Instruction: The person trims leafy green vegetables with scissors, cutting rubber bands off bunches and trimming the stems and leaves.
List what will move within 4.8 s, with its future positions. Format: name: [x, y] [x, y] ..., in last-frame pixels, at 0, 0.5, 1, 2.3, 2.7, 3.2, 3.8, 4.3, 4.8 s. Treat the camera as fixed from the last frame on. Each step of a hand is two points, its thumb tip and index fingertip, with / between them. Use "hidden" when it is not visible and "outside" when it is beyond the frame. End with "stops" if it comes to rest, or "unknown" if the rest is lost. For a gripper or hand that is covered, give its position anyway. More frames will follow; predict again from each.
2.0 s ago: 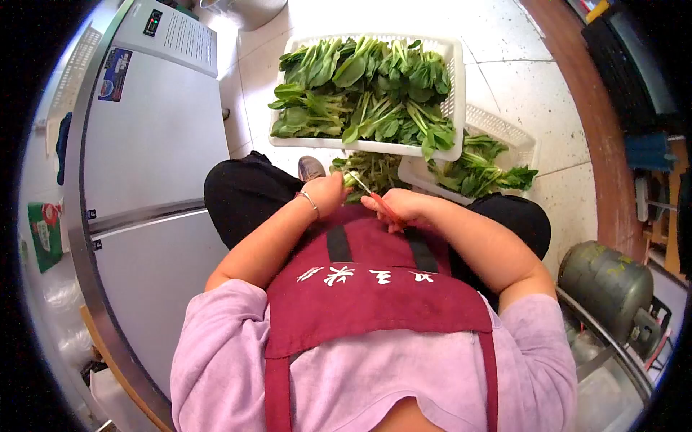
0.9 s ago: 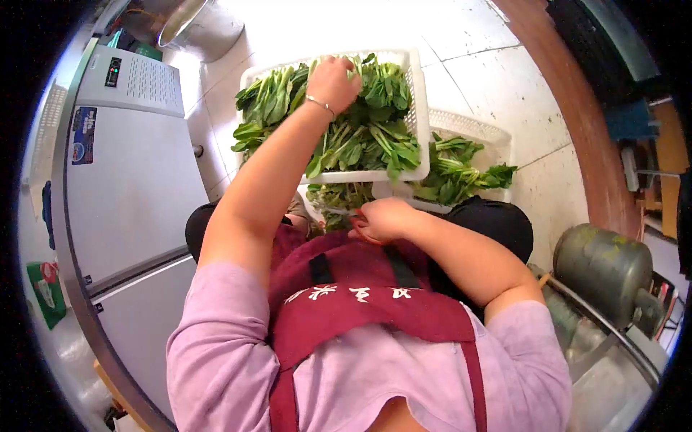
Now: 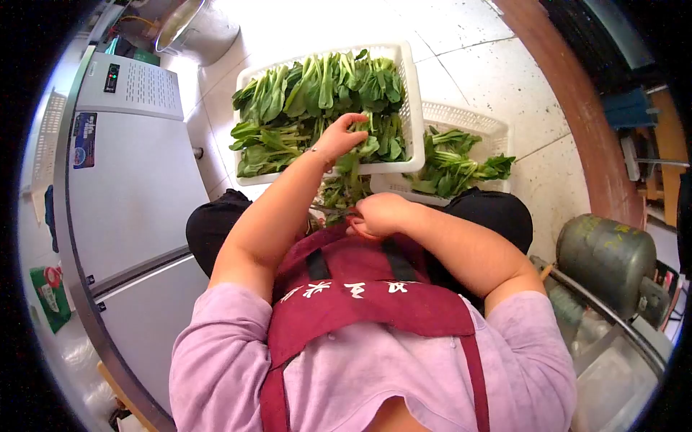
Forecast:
red-handled scissors: [348, 214] [359, 208] [355, 163] [349, 181] [360, 167] [351, 195] [330, 228] [338, 221] [338, 227]
bok choy with long pale stem: [353, 149] [285, 174] [301, 218] [294, 212] [294, 205] [289, 198] [282, 219] [264, 179] [283, 133]
bunch of outer bok choy leaves: hidden [304, 201] [320, 222] [346, 243] [347, 233] [332, 225] hidden hidden hidden
left hand: [365, 136]/[363, 120] [289, 180]/[295, 160] [308, 209]/[320, 204] [307, 205]/[316, 206] [302, 214]/[304, 203] [311, 196]/[309, 189] [299, 210]/[299, 212] [281, 174]/[277, 173] [292, 113]/[296, 116]
right hand: [353, 232]/[372, 222] [353, 220]/[370, 219] [333, 178]/[337, 178] [343, 207]/[350, 202] [346, 198]/[348, 193] [329, 200]/[342, 201] [316, 236]/[342, 244] [332, 241]/[359, 234] [331, 246]/[357, 236]

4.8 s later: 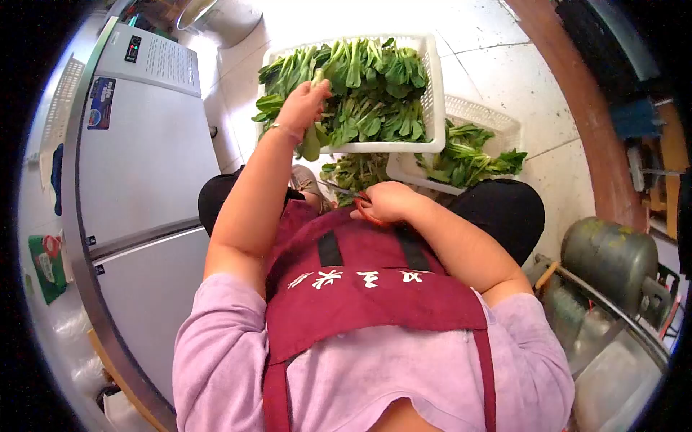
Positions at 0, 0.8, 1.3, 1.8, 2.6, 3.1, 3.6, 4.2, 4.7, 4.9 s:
red-handled scissors: [360, 199] [356, 190] [360, 194] [359, 196] [358, 175] [369, 153] [380, 143] [363, 186] [365, 159] [369, 152]
bok choy with long pale stem: [314, 103] [313, 171] [326, 175] [314, 183] [294, 162] [324, 169] [301, 174] [274, 164] [310, 75] [314, 60]
single bok choy leaf: hidden hidden hidden hidden [311, 170] [345, 168] [351, 162] hidden hidden hidden
left hand: [326, 83]/[327, 89] [323, 172]/[323, 166] [330, 179]/[327, 181] [324, 181]/[323, 187] [277, 138]/[288, 138] [304, 146]/[327, 147] [291, 148]/[303, 146] [259, 137]/[269, 131] [314, 49]/[317, 54] [322, 42]/[318, 48]
right hand: [353, 216]/[377, 210] [341, 200]/[359, 199] [344, 206]/[371, 210] [347, 204]/[376, 213] [342, 188]/[353, 188] [357, 169]/[357, 171] [367, 161]/[362, 156] [365, 196]/[374, 199] [360, 178]/[371, 170] [366, 167]/[376, 160]

